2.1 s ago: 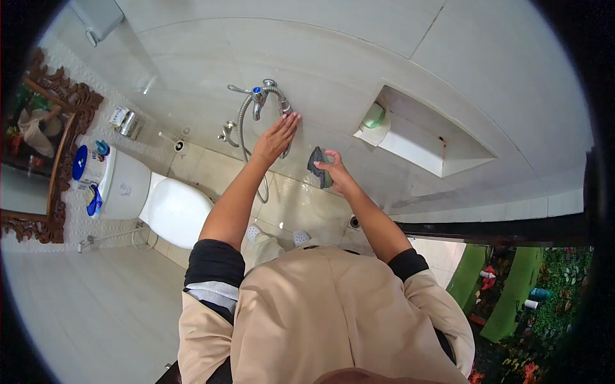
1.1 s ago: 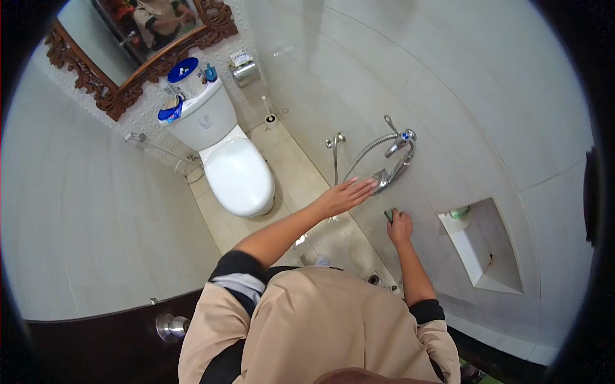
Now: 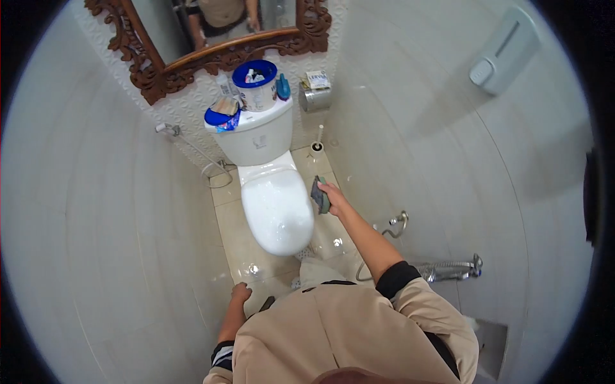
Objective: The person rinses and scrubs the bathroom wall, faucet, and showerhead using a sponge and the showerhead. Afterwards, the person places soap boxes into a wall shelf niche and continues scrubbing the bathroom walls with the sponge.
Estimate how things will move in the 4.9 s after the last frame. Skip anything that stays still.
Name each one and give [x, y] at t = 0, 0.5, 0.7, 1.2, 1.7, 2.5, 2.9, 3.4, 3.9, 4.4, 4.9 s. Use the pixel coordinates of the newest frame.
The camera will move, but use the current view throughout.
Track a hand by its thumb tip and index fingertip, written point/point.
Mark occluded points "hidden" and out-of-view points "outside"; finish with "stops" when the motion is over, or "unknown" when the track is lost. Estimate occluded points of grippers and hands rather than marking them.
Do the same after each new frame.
green scouring sponge: [320, 194] [238, 121] [232, 108] [245, 113] stops
left hand: [249, 290]/[246, 285] [257, 275]/[252, 273] [258, 273]/[253, 270] [259, 254]/[254, 251] [254, 272]/[252, 269] [256, 241]/[254, 242] [281, 208]/[277, 209] [286, 197]/[283, 198] [286, 204]/[283, 205] [288, 208]/[284, 209] [289, 211]/[285, 212]
right hand: [318, 185]/[317, 183] [245, 125]/[243, 110] [240, 114]/[235, 107] [281, 146]/[279, 139] [344, 184]/[345, 180] [324, 102]/[323, 104] [320, 82]/[321, 85] [320, 80]/[324, 84] [321, 79]/[321, 83] [318, 71]/[322, 76] [317, 73]/[321, 75]

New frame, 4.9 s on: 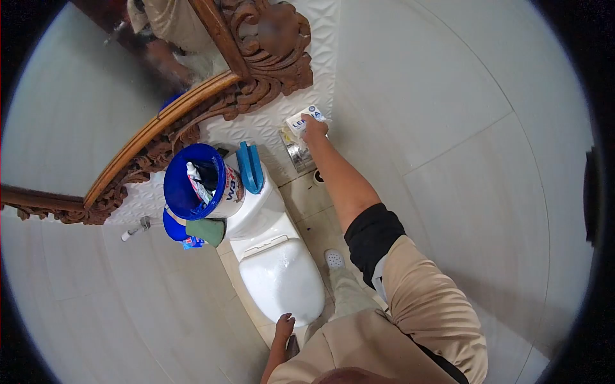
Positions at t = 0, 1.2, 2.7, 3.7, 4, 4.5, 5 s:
white Lervia soap box: [306, 121] outside outside hidden hidden hidden hidden
left hand: [293, 317]/[290, 314] [321, 372]/[330, 363] outside outside outside outside outside
right hand: [302, 114]/[309, 114] [325, 383]/[337, 365] outside outside outside outside outside

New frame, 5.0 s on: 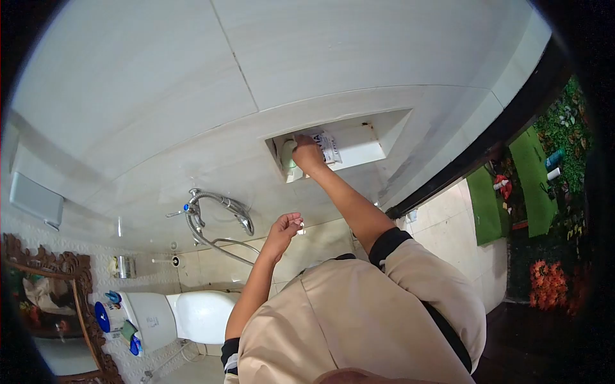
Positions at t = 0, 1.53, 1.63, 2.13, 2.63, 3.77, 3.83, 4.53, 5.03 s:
white Lervia soap box: [327, 148] [327, 148] [327, 148] [327, 148] [327, 148] [327, 148] [327, 148] [325, 167] [327, 172]
torn yellow-and-white soap box with green soap: [291, 160] [287, 159] [287, 159] [286, 162] [288, 162] [321, 146] [320, 147] [305, 151] [293, 155]
left hand: [299, 221]/[300, 215] [284, 221]/[288, 217] [286, 221]/[290, 217] [287, 224]/[290, 218] [285, 227]/[289, 222] [290, 226]/[294, 222] [291, 226]/[295, 222] [289, 231]/[292, 227] [296, 228]/[299, 225]
right hand: [296, 147]/[297, 141] [276, 137]/[286, 132] [276, 134]/[282, 130] [270, 130]/[278, 133] [275, 135]/[277, 132] [323, 140]/[330, 129] [320, 142]/[328, 130] [305, 145]/[315, 141] [291, 150]/[294, 143]

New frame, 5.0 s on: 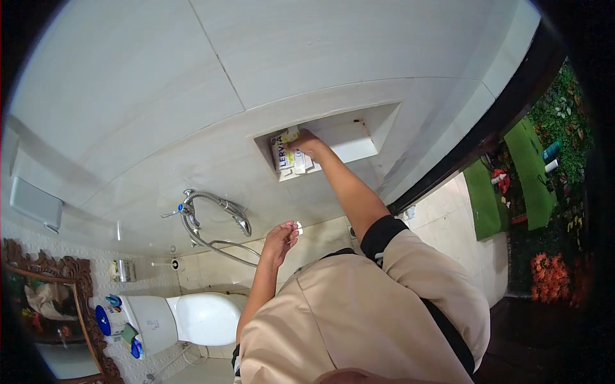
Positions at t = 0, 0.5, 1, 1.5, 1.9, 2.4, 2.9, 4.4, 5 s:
white Lervia soap box: [306, 163] [302, 163] [287, 170] hidden hidden hidden hidden hidden hidden
chrome handheld showerhead: [241, 222] [241, 222] [241, 222] [241, 222] [241, 222] [241, 222] [236, 222] [256, 217] [309, 198]
left hand: [289, 226]/[292, 223] [282, 228]/[284, 225] [277, 231]/[280, 227] [247, 254]/[249, 251] [225, 279]/[228, 274] [201, 295]/[202, 290] [223, 282]/[223, 277] [215, 274]/[220, 264] [267, 289]/[262, 267]
right hand: [283, 149]/[286, 142] [285, 148]/[306, 125] [281, 146]/[297, 128] [288, 203]/[289, 192] [226, 262]/[218, 261] [193, 223]/[188, 216] [219, 216]/[230, 209] [227, 263]/[221, 256] [291, 225]/[291, 220]

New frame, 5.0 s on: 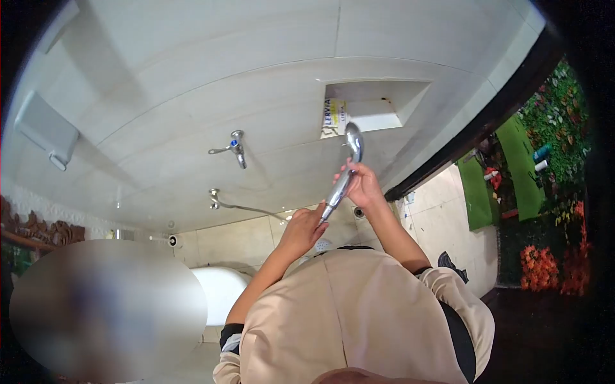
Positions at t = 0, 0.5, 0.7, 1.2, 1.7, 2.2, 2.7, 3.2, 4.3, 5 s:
chrome handheld showerhead: [353, 152] [379, 141] [395, 137] [403, 124] [392, 116] [392, 113] [383, 112] [347, 117] [364, 116] [265, 168]
left hand: [325, 226]/[322, 203] [221, 213]/[216, 208] [217, 219]/[214, 217] [213, 204]/[214, 209] [211, 205]/[214, 209] [210, 208]/[214, 210] [346, 173]/[340, 166] [380, 141]/[372, 140] [389, 146]/[379, 139] [329, 183]/[315, 181]
right hand: [351, 164]/[347, 161] [366, 161]/[369, 160] [377, 155]/[381, 158] [390, 134]/[392, 138] [380, 122]/[383, 127] [382, 119]/[384, 124] [385, 118]/[385, 123] [381, 126]/[381, 113] [372, 128]/[366, 123] [322, 178]/[309, 177]

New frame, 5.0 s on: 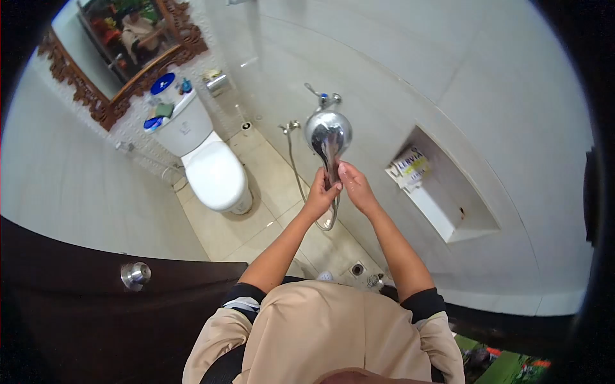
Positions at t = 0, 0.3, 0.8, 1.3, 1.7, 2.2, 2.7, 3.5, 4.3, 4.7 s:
green scouring sponge: [164, 109] [164, 109] [164, 109] [164, 109] [164, 109] [164, 109] [164, 109] [164, 110] [237, 88] [270, 52]
chrome handheld showerhead: [329, 137] [280, 116] [278, 92] [240, 98] [229, 96] [222, 92] [212, 100] [207, 102] [206, 96] [242, 84]
left hand: [342, 186]/[337, 174] [302, 149]/[299, 141] [277, 110]/[285, 111] [242, 114]/[248, 113] [233, 103]/[236, 100] [236, 105]/[240, 105] [224, 108]/[231, 106] [218, 109]/[224, 105] [217, 107]/[218, 107] [241, 107]/[240, 105]
right hand: [338, 172]/[336, 165] [297, 158]/[304, 135] [282, 139]/[291, 121] [256, 127]/[259, 114] [244, 122]/[248, 109] [239, 117]/[237, 103] [176, 103]/[173, 101] [165, 114]/[170, 118] [239, 88]/[245, 86] [270, 57]/[278, 48]

